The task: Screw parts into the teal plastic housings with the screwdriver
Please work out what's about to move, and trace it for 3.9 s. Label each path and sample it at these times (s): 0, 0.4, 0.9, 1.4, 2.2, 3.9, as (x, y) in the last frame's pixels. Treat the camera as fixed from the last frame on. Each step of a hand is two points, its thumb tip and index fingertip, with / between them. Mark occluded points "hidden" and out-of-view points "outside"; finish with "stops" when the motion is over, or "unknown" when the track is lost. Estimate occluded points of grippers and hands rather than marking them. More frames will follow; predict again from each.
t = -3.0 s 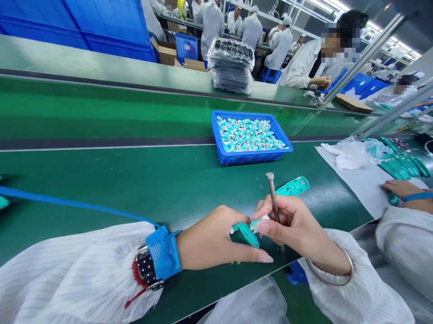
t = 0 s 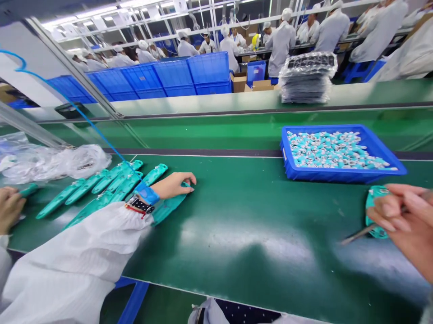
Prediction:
metal screwdriver: (386, 221) (356, 193) (342, 197) (332, 203) (352, 204) (331, 208)
teal plastic housing: (169, 203) (262, 213) (289, 230) (291, 232) (293, 234) (294, 236)
left hand: (195, 190)/(195, 185) (279, 187)/(277, 192) (304, 197)/(296, 203) (306, 196)/(297, 204) (308, 198)/(296, 204) (309, 201)/(299, 205)
right hand: (395, 198)/(385, 185) (418, 166)/(369, 209) (376, 177)/(353, 216) (348, 180)/(341, 222) (397, 175)/(376, 218) (372, 185)/(345, 221)

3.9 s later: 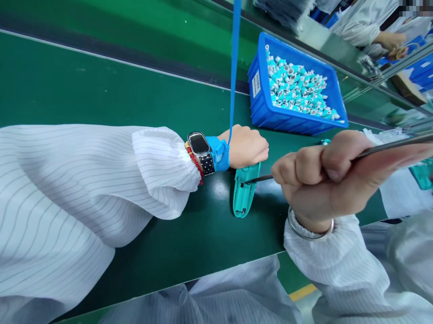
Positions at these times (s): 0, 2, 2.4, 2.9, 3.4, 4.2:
metal screwdriver: (338, 160) hidden (345, 211) (341, 210) (314, 70) (358, 172)
teal plastic housing: (245, 186) (250, 183) (248, 182) (242, 181) (231, 176) (251, 204)
left hand: (267, 152)/(253, 156) (265, 149)/(254, 152) (264, 150)/(253, 155) (264, 149)/(251, 155) (262, 160)/(252, 151) (316, 241)/(285, 229)

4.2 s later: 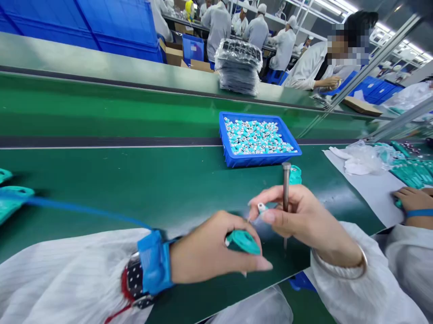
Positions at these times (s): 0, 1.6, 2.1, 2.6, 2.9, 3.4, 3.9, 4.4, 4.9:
metal screwdriver: (286, 203) (283, 225) (307, 200) (328, 178) (386, 171) (298, 206) (291, 192) (276, 190) (275, 190)
teal plastic housing: (244, 243) (255, 236) (289, 178) stops
teal plastic housing: hidden outside outside (148, 206) (209, 206) (234, 223) stops
small white and teal tip: (262, 210) hidden (278, 171) stops
left hand: (275, 270)/(257, 264) (271, 255)/(259, 221) (34, 208)/(12, 195) (172, 190)/(158, 164) (221, 192)/(215, 178) (240, 185)/(236, 192) stops
right hand: (263, 219)/(254, 207) (271, 213)/(278, 222) unknown

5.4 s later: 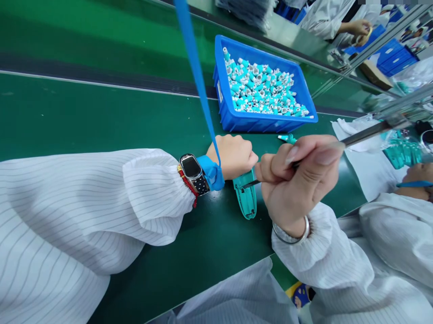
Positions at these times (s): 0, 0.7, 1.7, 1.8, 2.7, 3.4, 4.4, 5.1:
metal screwdriver: (318, 155) (351, 170) (312, 129) (356, 132) (321, 153) (317, 155) (216, 113) (303, 146)
teal plastic housing: (245, 189) (245, 195) (246, 196) (246, 196) (249, 195) (247, 194) hidden (243, 199)
right hand: (333, 138)/(296, 167) (408, 151)/(350, 174) (326, 96)/(301, 141) (392, 92)/(356, 132) (365, 130)/(324, 154) (344, 133)/(313, 158) (217, 120)/(210, 158) (305, 124)/(277, 144)

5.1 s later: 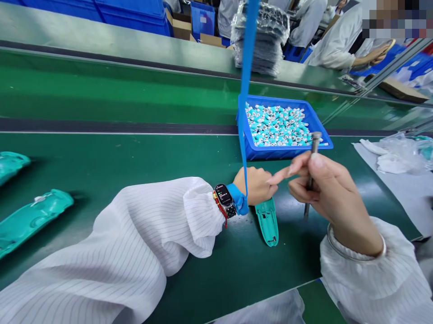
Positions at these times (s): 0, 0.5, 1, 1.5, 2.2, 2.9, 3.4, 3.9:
metal screwdriver: (311, 176) (380, 222) (361, 238) (348, 241) (346, 221) (337, 216) (282, 126) (265, 124)
teal plastic housing: (267, 219) (265, 215) (267, 215) (269, 214) (270, 212) (265, 213) (259, 202) (262, 202)
left hand: (275, 182)/(267, 181) (271, 179)/(262, 183) (272, 177)/(262, 180) (273, 178)/(262, 181) (273, 176)/(264, 179) (269, 177)/(260, 180) (270, 174)/(255, 180) (282, 178)/(257, 180)
right hand: (310, 159)/(291, 173) outside/(375, 241) (397, 237)/(359, 263) (387, 243)/(346, 262) (381, 212)/(338, 229) (371, 207)/(333, 224) (275, 135)/(274, 132) (259, 133)/(261, 129)

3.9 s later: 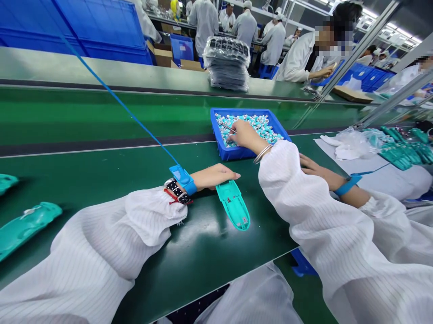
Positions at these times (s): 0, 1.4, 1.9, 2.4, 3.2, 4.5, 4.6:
metal screwdriver: (233, 131) (266, 206) (294, 199) (300, 168) (253, 168) (261, 166) (260, 167)
teal plastic housing: (233, 203) (241, 243) (265, 197) (295, 151) stops
teal plastic housing: (24, 229) (24, 229) (24, 229) (104, 222) (222, 208) stops
left hand: (247, 177)/(226, 183) (256, 256)/(255, 189) (163, 203)/(161, 175) (140, 192)/(132, 186) (238, 183)/(229, 183) (235, 181)/(232, 186) (235, 181)/(232, 186)
right hand: (229, 140)/(231, 136) (252, 233)/(257, 227) (282, 184)/(281, 190) (301, 151)/(303, 146) (264, 147)/(251, 176) (267, 153)/(262, 181) (267, 152)/(262, 181)

